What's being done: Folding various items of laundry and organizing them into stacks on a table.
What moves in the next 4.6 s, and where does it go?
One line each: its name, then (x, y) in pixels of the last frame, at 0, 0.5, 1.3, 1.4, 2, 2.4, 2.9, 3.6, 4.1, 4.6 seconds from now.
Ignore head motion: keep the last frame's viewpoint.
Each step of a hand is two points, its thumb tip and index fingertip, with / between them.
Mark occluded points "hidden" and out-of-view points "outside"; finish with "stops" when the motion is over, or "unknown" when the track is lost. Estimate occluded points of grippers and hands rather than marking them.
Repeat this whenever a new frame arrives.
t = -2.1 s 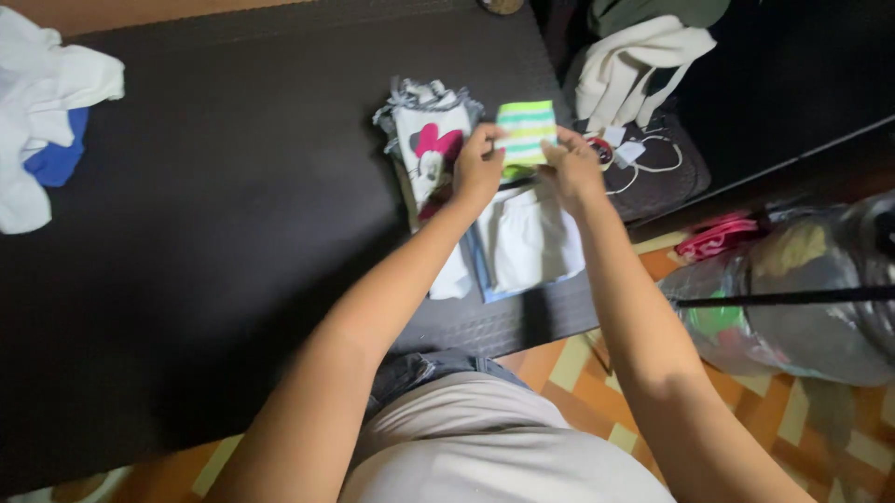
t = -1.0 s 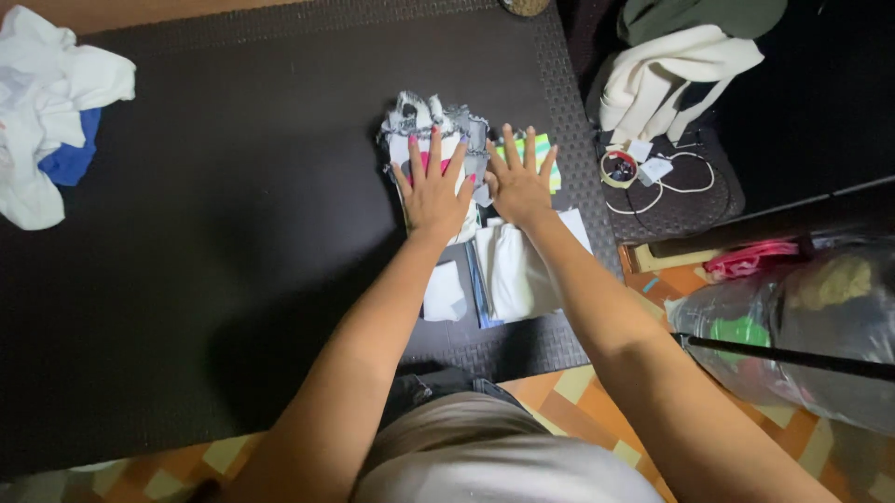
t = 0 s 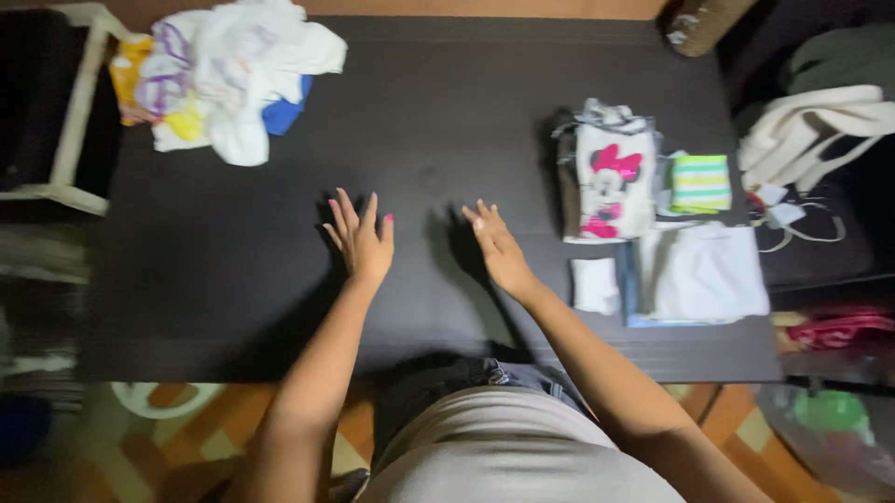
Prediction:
white shirt with cartoon girl print: (245, 77) (245, 77) (312, 173) (337, 219) (363, 239) (422, 129) (400, 211) (458, 284) (405, 251) (518, 177)
left hand: (391, 218)/(372, 193) (254, 153)/(253, 146) (317, 252)/(328, 250) (312, 270)/(332, 270) (265, 233)/(262, 208) (216, 96)/(220, 81) (269, 280)/(281, 283) (393, 239)/(381, 217) (401, 230)/(416, 206) (424, 88)/(430, 83)
right hand: (479, 225)/(466, 211) (386, 256)/(396, 227) (352, 249)/(373, 197) (331, 238)/(350, 188) (461, 183)/(438, 154) (580, 99)/(558, 57) (509, 307)/(482, 292) (476, 234)/(514, 223) (378, 230)/(401, 161) (577, 199)/(618, 181)

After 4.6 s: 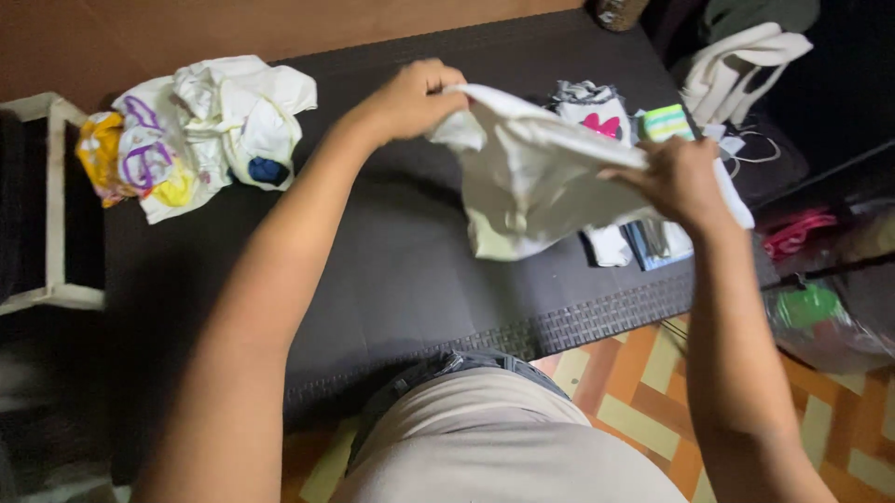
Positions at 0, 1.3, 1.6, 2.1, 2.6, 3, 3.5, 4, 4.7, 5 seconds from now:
white shirt with cartoon girl print: (538, 175) (450, 212) (401, 224) (392, 228) (409, 245) (419, 239) (419, 244) (430, 247) (422, 253) (427, 256)
left hand: (465, 109)/(464, 104) (304, 179)/(317, 175) (260, 219)/(250, 192) (374, 351)/(371, 333) (350, 356)/(353, 348) (327, 285)/(329, 283) (317, 291)/(313, 295) (380, 285)/(368, 257) (354, 277)/(344, 242) (328, 250)/(301, 220)
right hand: (606, 181)/(635, 159) (374, 320)/(373, 306) (337, 337)/(336, 328) (479, 281)/(453, 257) (529, 282)/(522, 265) (518, 221)/(510, 225) (514, 225)/(522, 227) (462, 270)/(461, 230) (477, 219)/(472, 191) (487, 194)/(471, 167)

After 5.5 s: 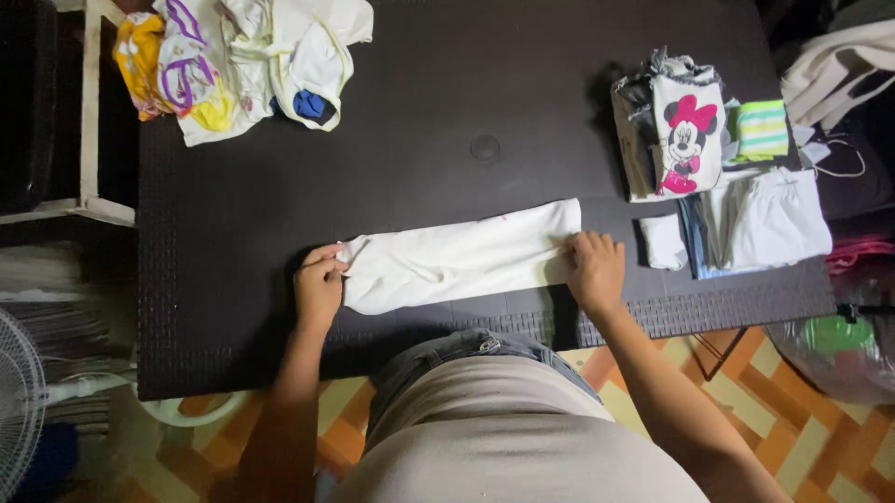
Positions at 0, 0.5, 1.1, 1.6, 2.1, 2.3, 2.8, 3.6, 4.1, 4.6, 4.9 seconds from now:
white shirt with cartoon girl print: (461, 258) (462, 256) (470, 256) (470, 256) (475, 256) (477, 255) (470, 253) (415, 264) (410, 266) (465, 220) (464, 248)
left hand: (336, 266)/(343, 263) (437, 251)/(429, 227) (356, 235)/(359, 233) (367, 222)/(367, 216) (352, 232)/(346, 216) (412, 264)/(410, 244) (408, 255)/(398, 245) (359, 252)/(368, 238) (384, 277)/(374, 252) (430, 216)/(446, 209) (435, 266)/(415, 241)
right hand: (569, 253)/(570, 247) (461, 242)/(462, 209) (417, 258)/(421, 253) (404, 256)/(408, 233) (401, 298)/(377, 277) (422, 311)/(407, 299) (560, 232)/(603, 227) (449, 216)/(441, 216) (442, 264)/(455, 259) (458, 290)/(437, 275) (488, 297)/(485, 284)

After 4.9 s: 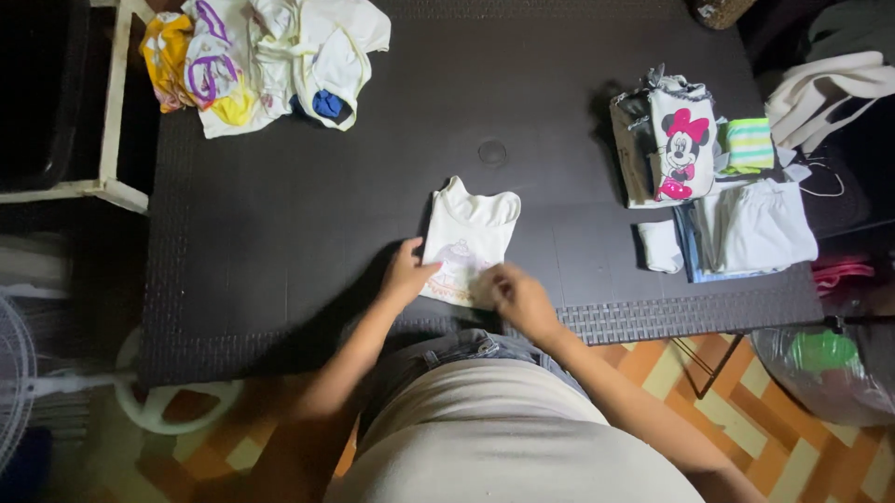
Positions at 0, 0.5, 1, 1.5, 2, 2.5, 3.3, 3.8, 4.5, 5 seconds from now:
white shirt with cartoon girl print: (468, 245) (453, 255) (454, 251) (455, 254) (455, 245) (460, 243) (507, 233) (727, 135) (727, 114) (763, 109)
left hand: (439, 262)/(420, 238) (428, 211)/(404, 203) (412, 200)/(408, 200) (425, 236)/(387, 200) (414, 259)/(381, 217) (457, 259)/(455, 227) (492, 214)/(485, 204) (702, 115)/(688, 112) (690, 132)/(685, 102) (685, 145)/(664, 118)
right hand: (492, 290)/(489, 278) (488, 193)/(493, 200) (478, 181)/(474, 188) (484, 193)/(495, 167) (439, 245)/(453, 201) (446, 284)/(474, 237) (538, 207)/(525, 209) (782, 105)/(750, 109) (747, 103)/(741, 100) (763, 96)/(791, 60)

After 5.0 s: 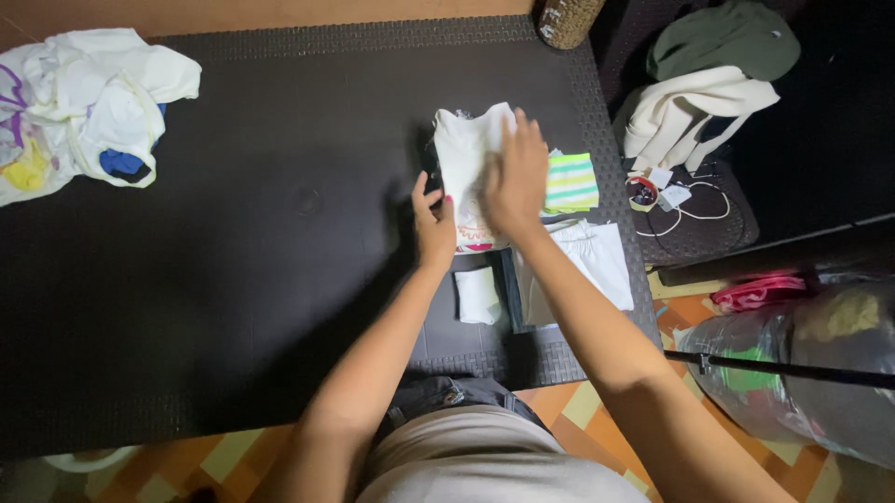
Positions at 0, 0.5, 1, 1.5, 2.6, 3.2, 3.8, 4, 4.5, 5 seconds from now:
white shirt with cartoon girl print: (478, 175) (476, 172) (409, 186) stops
white tank top with cupcake print: (115, 124) (115, 124) (115, 124) (115, 124) (281, 288) (352, 293) (320, 303) (287, 279) (293, 301) (331, 260)
left hand: (451, 202)/(424, 174) (381, 231)/(352, 205) (234, 288)/(200, 264) (126, 233)/(99, 185) (169, 340)/(177, 309) (253, 330)/(267, 316) (177, 338)/(218, 358) (177, 334)/(197, 301) (45, 342)/(79, 341) (231, 365)/(217, 332)
right hand: (492, 154)/(509, 112) (444, 164)/(458, 125) (288, 260)/(293, 223) (229, 335)/(243, 302) (152, 304)/(143, 310) (220, 290)/(150, 309) (241, 264)/(210, 269) (172, 390)/(183, 374) (229, 255)/(226, 288) (270, 340)/(266, 325)

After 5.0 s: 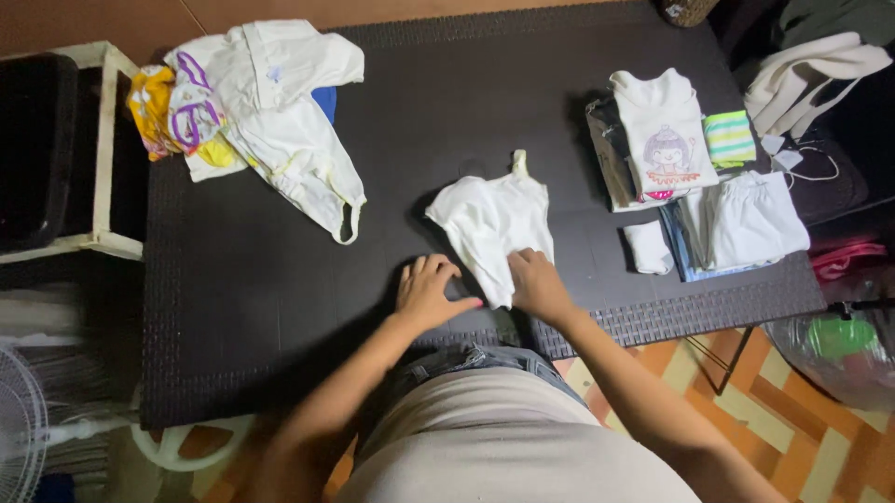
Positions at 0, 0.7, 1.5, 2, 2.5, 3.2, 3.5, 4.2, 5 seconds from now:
white tank top with cupcake print: (495, 228) (509, 229) (468, 253) (517, 284) (386, 253) (420, 258) (425, 256) (468, 161) (432, 142)
left hand: (476, 300)/(456, 272) (513, 303)/(505, 260) (425, 216)/(452, 205) (452, 216)/(529, 246) (353, 225)/(410, 234) (384, 230)/(425, 222) (381, 231)/(422, 223) (375, 173)/(373, 154) (326, 144)/(318, 130)
right hand: (509, 278)/(504, 265) (509, 248)/(506, 262) (546, 251)/(545, 243) (490, 264)/(483, 256) (553, 196)/(520, 225) (493, 239)/(486, 232) (509, 224)/(507, 241) (553, 167)/(563, 139) (556, 157)/(557, 141)

